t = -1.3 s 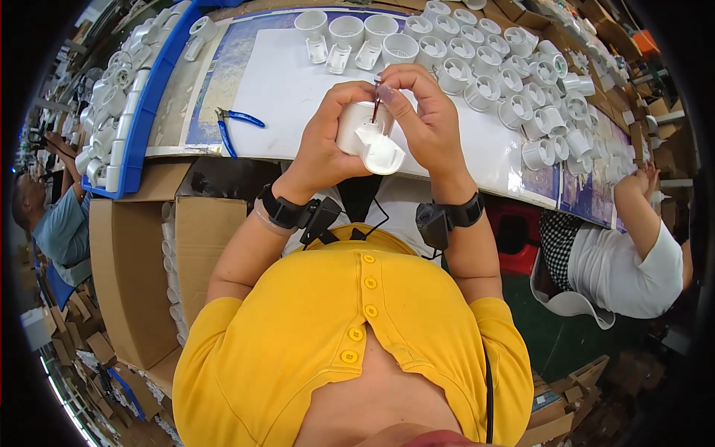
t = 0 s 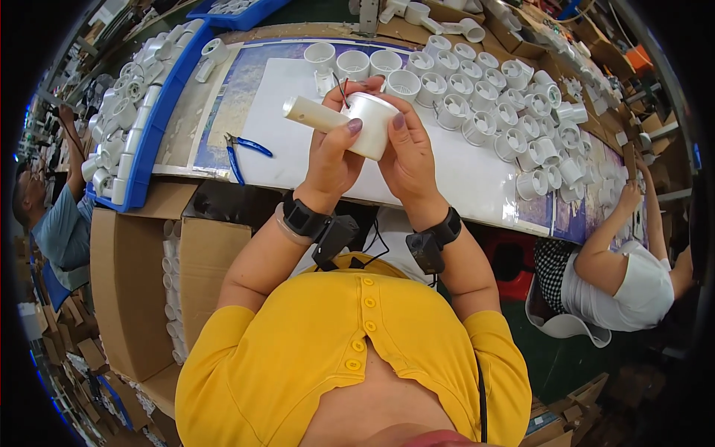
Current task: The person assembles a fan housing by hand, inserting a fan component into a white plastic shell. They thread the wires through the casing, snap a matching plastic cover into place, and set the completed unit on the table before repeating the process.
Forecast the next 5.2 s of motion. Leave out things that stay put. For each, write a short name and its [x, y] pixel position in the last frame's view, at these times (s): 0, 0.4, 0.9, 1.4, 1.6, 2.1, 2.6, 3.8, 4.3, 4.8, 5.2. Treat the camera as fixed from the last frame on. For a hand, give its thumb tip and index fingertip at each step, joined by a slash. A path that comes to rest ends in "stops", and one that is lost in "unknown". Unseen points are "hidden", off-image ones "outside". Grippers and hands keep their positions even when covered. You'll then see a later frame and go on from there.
white plastic fan housing with wires: [360, 123] [363, 128] [379, 129] [384, 128] [382, 126] [372, 122] [372, 143] [362, 141] [361, 135] [363, 135] [363, 113]
left hand: [357, 121]/[359, 84] [366, 128]/[358, 91] [391, 137]/[375, 87] [371, 124]/[364, 90] [362, 118]/[356, 87] [357, 112]/[351, 87] [355, 123]/[369, 101] [348, 130]/[356, 105] [339, 120]/[350, 95] [343, 120]/[351, 98] [351, 115]/[352, 82]
right hand: [399, 112]/[374, 93] [394, 110]/[377, 95] [405, 103]/[388, 96] [420, 97]/[395, 95] [412, 100]/[389, 86] [346, 154]/[370, 91] [392, 113]/[381, 99] [372, 112]/[374, 105] [376, 138]/[380, 93] [350, 158]/[368, 106] [367, 153]/[393, 82]

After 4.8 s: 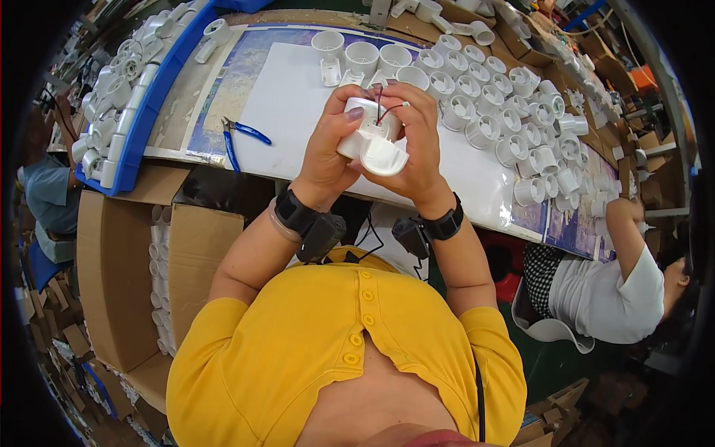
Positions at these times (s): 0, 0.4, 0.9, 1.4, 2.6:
white plastic fan housing with wires: [372, 132] [374, 109] [367, 108] [355, 112] [354, 99]
left hand: [353, 114]/[363, 92] [363, 110]/[364, 76] [345, 104]/[344, 64] [346, 103]/[346, 76] [379, 116]/[341, 54]
right hand: [356, 154]/[382, 103] [374, 151]/[407, 81] [363, 140]/[380, 79] [368, 105]/[368, 77] [391, 86]/[374, 57]

